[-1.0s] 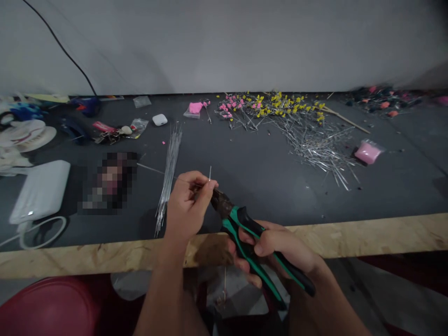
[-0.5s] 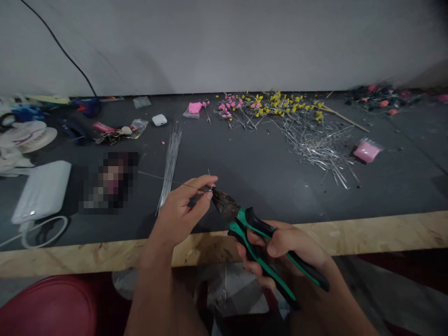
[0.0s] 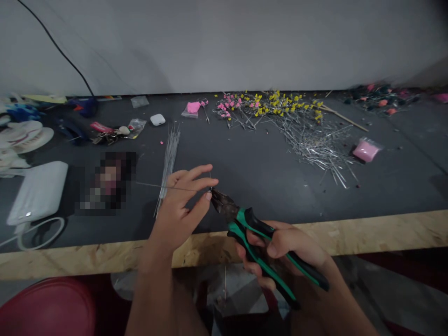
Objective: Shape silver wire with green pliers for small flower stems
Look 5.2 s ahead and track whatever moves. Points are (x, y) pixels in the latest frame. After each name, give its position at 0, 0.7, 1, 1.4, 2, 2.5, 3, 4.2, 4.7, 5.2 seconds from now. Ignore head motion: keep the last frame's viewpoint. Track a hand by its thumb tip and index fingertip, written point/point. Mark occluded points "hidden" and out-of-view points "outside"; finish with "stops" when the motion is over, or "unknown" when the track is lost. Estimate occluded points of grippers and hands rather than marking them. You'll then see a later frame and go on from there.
green and black pliers: (252, 233) (249, 228) (248, 227) (247, 227) (253, 234) (250, 231) (243, 223) (241, 220) (242, 218) (244, 215)
thin silver wire: (178, 189) (180, 179) (181, 177) (180, 176) (176, 197) (175, 192) (174, 171) (172, 176) (178, 183) (210, 186)
left hand: (207, 193)/(218, 184) (211, 179)/(221, 174) (214, 176)/(221, 172) (216, 178)/(222, 172) (209, 196)/(222, 194) (210, 192)/(214, 184) (209, 181)/(208, 179) (200, 178)/(202, 179) (203, 181)/(201, 180) (212, 183)/(211, 182)
right hand: (271, 255)/(263, 244) (259, 247)/(253, 238) (256, 246)/(251, 237) (256, 246)/(251, 239) (274, 257)/(260, 247) (264, 252)/(258, 241) (255, 241)/(250, 233) (248, 238)/(245, 230) (249, 235)/(248, 227) (254, 225)/(247, 219)

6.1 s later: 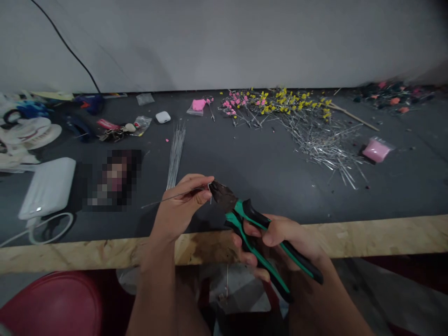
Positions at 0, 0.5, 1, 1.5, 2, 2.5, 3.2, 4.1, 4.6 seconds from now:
green and black pliers: (251, 224) (248, 226) (248, 226) (246, 230) (251, 231) (251, 224) (254, 221) (264, 240) (272, 276)
thin silver wire: (180, 195) (185, 192) (180, 179) (177, 186) (175, 186) (175, 180) (181, 175) (192, 201) (174, 210)
left hand: (210, 193)/(211, 181) (211, 190)/(209, 183) (211, 182)/(208, 182) (203, 183)/(208, 180) (205, 189)/(209, 183) (209, 185)/(205, 189) (204, 188)/(210, 185) (215, 211)/(208, 195) (206, 210)/(207, 194)
right hand: (265, 244)/(260, 237) (261, 248)/(256, 238) (260, 245)/(255, 235) (259, 252)/(254, 242) (267, 251)/(259, 240) (266, 242)/(260, 234) (269, 240)/(263, 231) (284, 264)/(276, 252) (309, 304)/(294, 300)

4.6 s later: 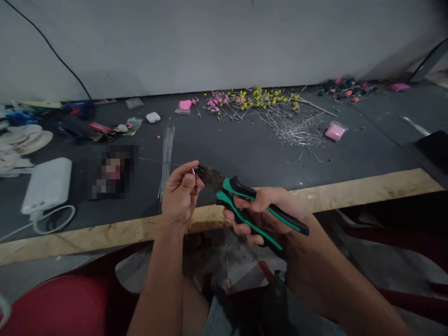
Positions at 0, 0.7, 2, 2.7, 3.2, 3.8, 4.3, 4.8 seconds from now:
green and black pliers: (239, 199) (237, 181) (247, 174) (249, 173) (252, 175) (246, 178) (241, 183) (246, 185)
thin silver wire: (168, 164) (182, 154) (179, 134) (202, 136) (201, 139) (196, 139) (180, 146) (173, 144)
left hand: (193, 172)/(194, 165) (199, 151)/(197, 151) (209, 151)/(209, 151) (213, 159)/(221, 153) (218, 160)/(220, 153) (214, 155)/(216, 158) (207, 157)/(210, 152) (209, 162)/(209, 153)
right hand: (262, 208)/(254, 210) (243, 188)/(235, 189) (260, 181)/(254, 180) (256, 179)/(253, 178) (261, 182)/(256, 180) (253, 187)/(248, 183) (251, 194)/(244, 190) (259, 194)/(252, 192)

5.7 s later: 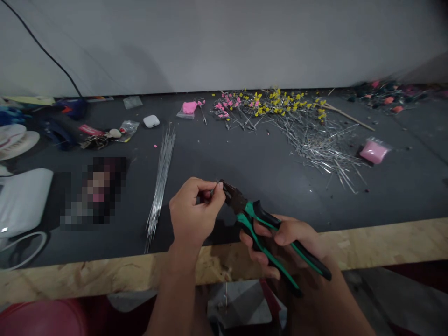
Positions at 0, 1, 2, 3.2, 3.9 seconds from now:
green and black pliers: (260, 224) (269, 234) (267, 230) (256, 231) (257, 232)
thin silver wire: (206, 189) (198, 197) (203, 191) (192, 190) (183, 188)
left hand: (217, 186)/(216, 191) (221, 203)/(225, 196) (222, 192)/(219, 191) (219, 182)/(219, 182) (218, 182)/(217, 181)
right hand: (277, 242)/(266, 235) (290, 252)/(280, 247) (285, 251)/(278, 242) (254, 259)/(245, 241) (257, 259)/(250, 247)

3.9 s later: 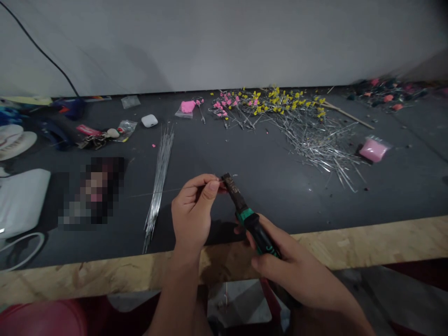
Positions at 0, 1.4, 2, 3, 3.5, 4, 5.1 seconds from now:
green and black pliers: (255, 231) (257, 234) (259, 229) (248, 237) (247, 243) (261, 263) (273, 255)
thin silver wire: (181, 188) (178, 184) (182, 194) (172, 193) (169, 203) (178, 206) (176, 157)
left hand: (215, 182)/(215, 180) (218, 188)/(218, 189) (214, 191)/(224, 191) (213, 190)/(211, 192) (207, 188)/(207, 189) (205, 190)/(205, 188) (226, 179)/(222, 181)
right hand: (256, 259)/(249, 247) (259, 268)/(257, 254) (266, 261)/(265, 245) (255, 275)/(251, 254) (257, 289)/(254, 264) (280, 326)/(269, 292) (279, 296)/(277, 270)

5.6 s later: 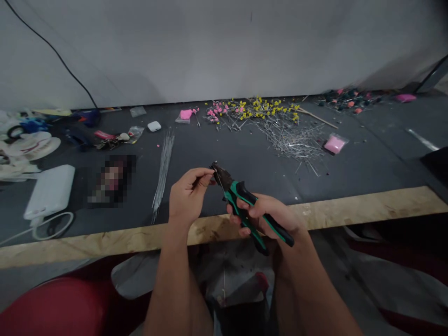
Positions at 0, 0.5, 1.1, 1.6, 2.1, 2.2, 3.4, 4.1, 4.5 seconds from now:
green and black pliers: (242, 202) (237, 210) (241, 215) (242, 212) (241, 211) (242, 211) (238, 202) stops
thin silver wire: (223, 190) (209, 214) (222, 222) (218, 216) (220, 211) (220, 210) (192, 183) (202, 196) (196, 190)
left hand: (211, 176)/(214, 173) (201, 187)/(207, 180) (210, 194)/(214, 191) (214, 193)/(217, 189) (213, 190)/(217, 189) (214, 188)/(217, 188) (220, 172)/(218, 170) (217, 175)/(218, 173) (215, 170)/(214, 171)
right hand: (252, 218)/(250, 209) (247, 232)/(243, 220) (251, 238)/(246, 225) (252, 232)/(248, 221) (250, 230)/(247, 221) (251, 229)/(247, 220) (238, 220)/(238, 212) (236, 221)/(236, 212) (232, 223)/(233, 213)

